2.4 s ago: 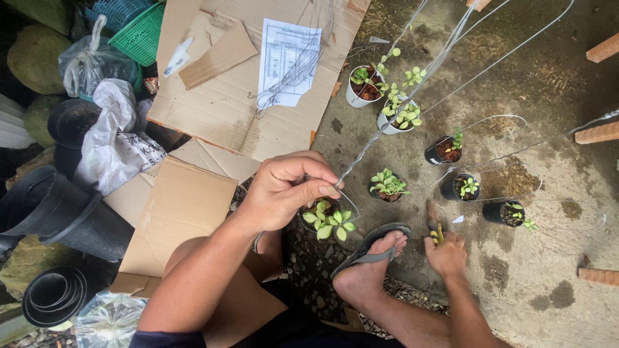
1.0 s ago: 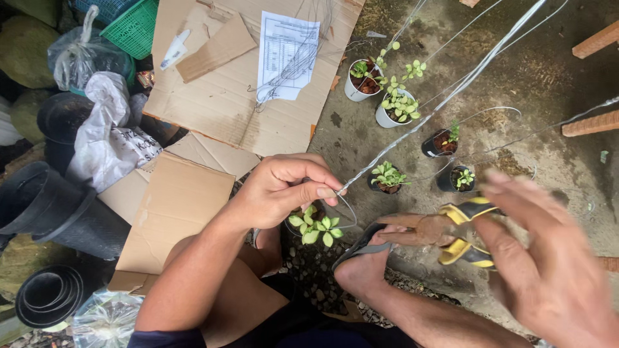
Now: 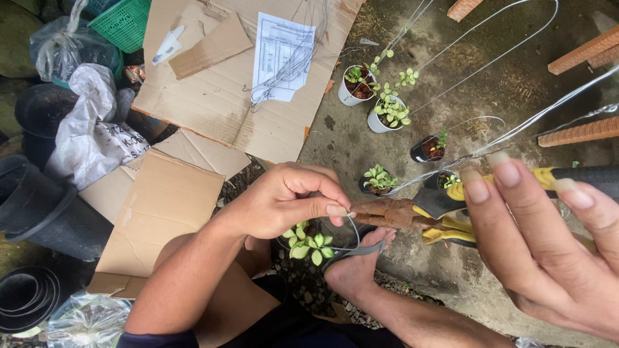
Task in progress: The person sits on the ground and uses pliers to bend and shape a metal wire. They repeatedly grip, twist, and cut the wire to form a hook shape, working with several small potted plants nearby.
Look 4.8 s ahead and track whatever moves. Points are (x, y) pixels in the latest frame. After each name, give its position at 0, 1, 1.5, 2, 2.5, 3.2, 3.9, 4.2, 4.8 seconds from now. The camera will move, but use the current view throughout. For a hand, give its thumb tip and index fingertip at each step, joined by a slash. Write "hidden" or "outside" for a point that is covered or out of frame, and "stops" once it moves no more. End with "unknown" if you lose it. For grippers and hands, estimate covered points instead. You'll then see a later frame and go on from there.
rusty pliers with yellow-black handles: (430, 217) (448, 233) (430, 221) (433, 206) (449, 248) (445, 221) (442, 213) (443, 213) (452, 217)
twisted wire hanger with hook: (484, 150) (486, 169) (489, 165) (493, 159) (466, 100) (490, 150) (499, 155) (499, 156) (387, 94)
variegated potted plant with wire loop: (306, 240) (303, 237) (306, 238) (306, 235) (304, 229) (300, 249) (300, 256) (299, 253) (339, 208)
left hand: (338, 208)/(346, 212) (341, 205)/(349, 207) (347, 209)/(353, 212) (351, 202)/(358, 203) (340, 186)/(352, 184) (347, 207)/(358, 210) (350, 212)/(362, 215) (350, 211)/(360, 215) (349, 181)/(359, 172)
right hand: (501, 226)/(479, 197) (522, 234)/(498, 213) (528, 232)/(490, 209) (525, 214)/(499, 188) (498, 255)/(479, 218) (541, 229)/(515, 213) (539, 225)/(507, 208) (543, 206)/(509, 193) (463, 264)/(455, 237)

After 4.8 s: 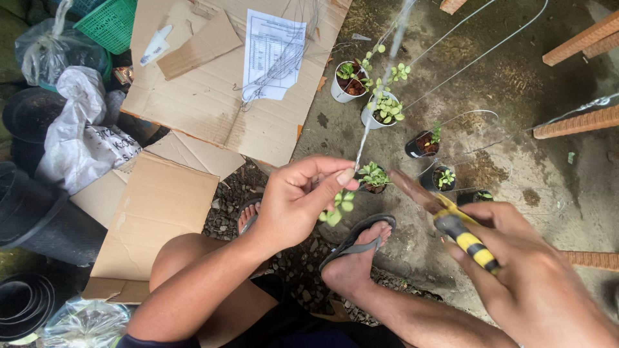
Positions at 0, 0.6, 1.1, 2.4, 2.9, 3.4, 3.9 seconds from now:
rusty pliers with yellow-black handles: (445, 213) (389, 95) (446, 104) (408, 188) (407, 185) (402, 186) (405, 190)
twisted wire hanger with hook: (379, 92) (355, 84) (474, 85) (365, 76) (381, 75) (481, 162) (485, 174)
variegated potted plant with wire loop: (334, 207) (316, 173) (327, 185) hidden hidden hidden hidden
left hand: (342, 179)/(352, 170) (364, 185)/(368, 163) (358, 168)/(367, 149) (341, 162)/(352, 149) (345, 164)/(354, 145) (345, 164)/(355, 143) (349, 173)/(356, 149)
right hand: (456, 259)/(448, 232) (359, 142)/(365, 124) (400, 157)/(399, 146) (437, 231)/(425, 198) (436, 231)/(423, 192) (424, 231)/(418, 193) (427, 231)/(421, 195)

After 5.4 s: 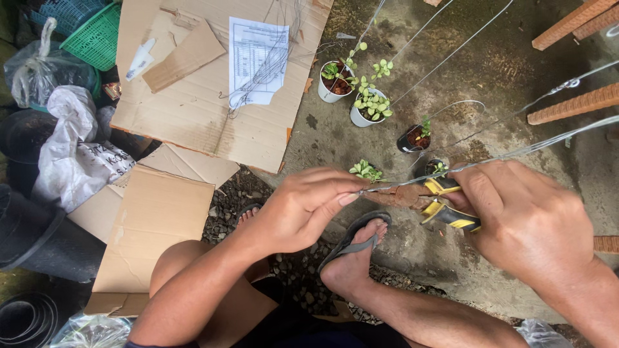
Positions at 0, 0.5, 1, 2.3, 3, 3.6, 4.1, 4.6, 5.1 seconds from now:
rusty pliers with yellow-black handles: (428, 198) (433, 206) (435, 214) (441, 185) (444, 192) (427, 185) (423, 187) (422, 188) (423, 192)
twisted wire hanger with hook: (488, 159) (492, 170) (501, 178) (500, 110) (509, 123) (455, 82) (451, 82) (448, 85) (430, 79)
variegated potted plant with wire loop: hidden (310, 227) (310, 252) (287, 210) (320, 215) (347, 218) (348, 219) (349, 219) (348, 226)
left hand: (351, 198)/(361, 187) (347, 206)/(362, 221) (351, 209)/(359, 235) (370, 194)/(373, 153) (370, 195)/(387, 169) (356, 180)/(368, 155) (359, 180)/(370, 153) (360, 182)/(371, 158) (359, 185)/(365, 171)
right hand: (456, 198)/(464, 178) (461, 205)/(464, 183) (469, 209)/(460, 177) (488, 197)/(486, 164) (493, 203)/(494, 167) (479, 220)/(483, 196) (464, 222)/(467, 199) (449, 225)/(458, 199) (449, 224)/(475, 177)

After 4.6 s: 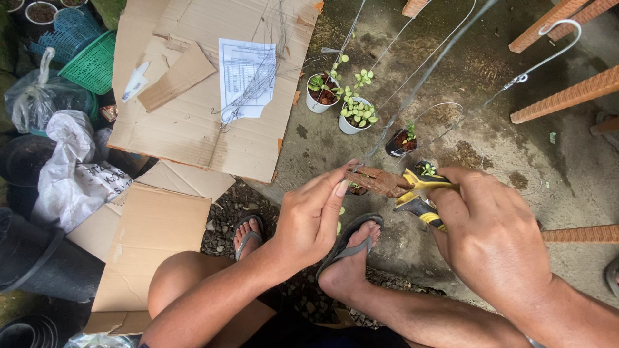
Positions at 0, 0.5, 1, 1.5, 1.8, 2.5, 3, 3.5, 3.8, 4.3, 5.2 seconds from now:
rusty pliers with yellow-black handles: (406, 189) (408, 193) (416, 200) (417, 195) (417, 197) (418, 202) (417, 195) (412, 169) (413, 163) (415, 168) (417, 184)
twisted wire hanger with hook: (416, 89) (401, 85) (430, 91) (440, 89) (454, 88) (461, 91) (440, 82) (388, 62) (392, 55) (391, 56) (404, 77)
variegated potted plant with wire loop: (336, 222) (337, 229) (335, 242) (316, 255) (313, 257) (312, 268) (312, 251) hidden hidden hidden (321, 247)
left hand: (344, 185)/(352, 162) (344, 189)/(350, 176) (349, 204)/(363, 194) (343, 193)/(369, 207) (344, 191)/(365, 216) (341, 190)/(355, 226) (349, 180)/(369, 186) (361, 178)/(350, 135) (358, 172)/(353, 133) (356, 178)/(358, 141) (338, 184)/(364, 189)
right hand: (435, 223)/(441, 197) (436, 223)/(453, 174) (437, 207)/(442, 183) (435, 196)/(438, 176) (439, 201)/(439, 175) (433, 197)/(439, 176) (433, 193)/(438, 173) (431, 182)/(441, 163) (436, 179)/(446, 159) (431, 172)/(445, 160) (432, 177)/(443, 161)

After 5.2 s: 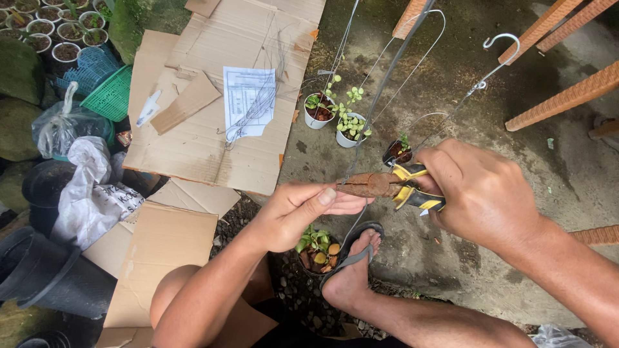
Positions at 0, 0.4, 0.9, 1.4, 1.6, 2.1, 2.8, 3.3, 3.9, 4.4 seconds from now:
rusty pliers with yellow-black handles: (399, 186) (398, 187) (388, 177) (421, 192) (447, 242) (406, 256) (400, 235) (407, 220) stops
twisted wire hanger with hook: (382, 92) (382, 92) (370, 97) (364, 88) (377, 88) (362, 37) (352, 82) (369, 70) (394, 83) (379, 71)
variegated potted plant with wire loop: (317, 251) (310, 253) (305, 245) (305, 240) (302, 234) (296, 216) (305, 196) (308, 192) (314, 189) (313, 194)
left hand: (330, 191)/(356, 196) (326, 190)/(355, 192) (321, 184)/(345, 181) (320, 181)/(346, 168) (320, 175)/(340, 163) (311, 154)/(323, 150) (312, 151)/(321, 144) (314, 154)/(321, 148) (318, 160)/(323, 145) (314, 158)/(317, 144)
right hand: (419, 182)/(426, 165) (424, 188)/(424, 162) (427, 191)/(415, 170) (435, 222)/(441, 194) (437, 260)/(440, 245) (395, 255)/(413, 262) (386, 245)/(405, 246) (500, 182)/(500, 160) (431, 19)/(442, 47) (444, 17)/(434, 45)

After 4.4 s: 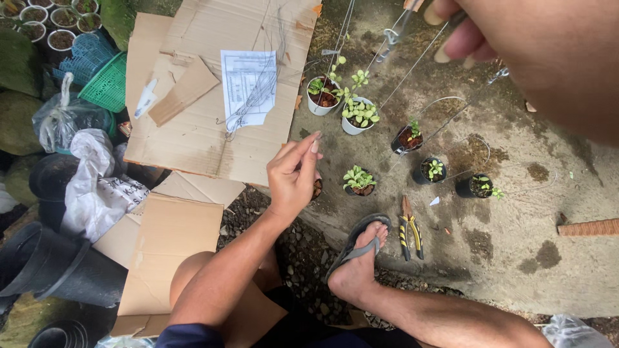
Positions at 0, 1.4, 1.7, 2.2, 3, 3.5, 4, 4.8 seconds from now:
twisted wire hanger with hook: (382, 53) (454, 95) (460, 108) (429, 89) (390, 56) (359, 67) (350, 63) (336, 57)
variegated potted plant with wire loop: (316, 187) (304, 231) (305, 238) (309, 223) (310, 198) (309, 197) (307, 196) (300, 201)
left hand: (316, 149)/(319, 134) (329, 205)/(334, 203) (331, 205)/(339, 204) (325, 187)/(333, 182) (317, 164)/(321, 152) (319, 164)/(318, 157) (282, 134)/(281, 108) (333, 82)/(342, 55)
right hand: outside/(444, 20) (348, 195)/(344, 185) (346, 190)/(343, 181) (342, 163)/(341, 157) (336, 129)/(331, 116) (331, 122)/(329, 115) (329, 132)/(321, 126) (315, 142)/(308, 135)

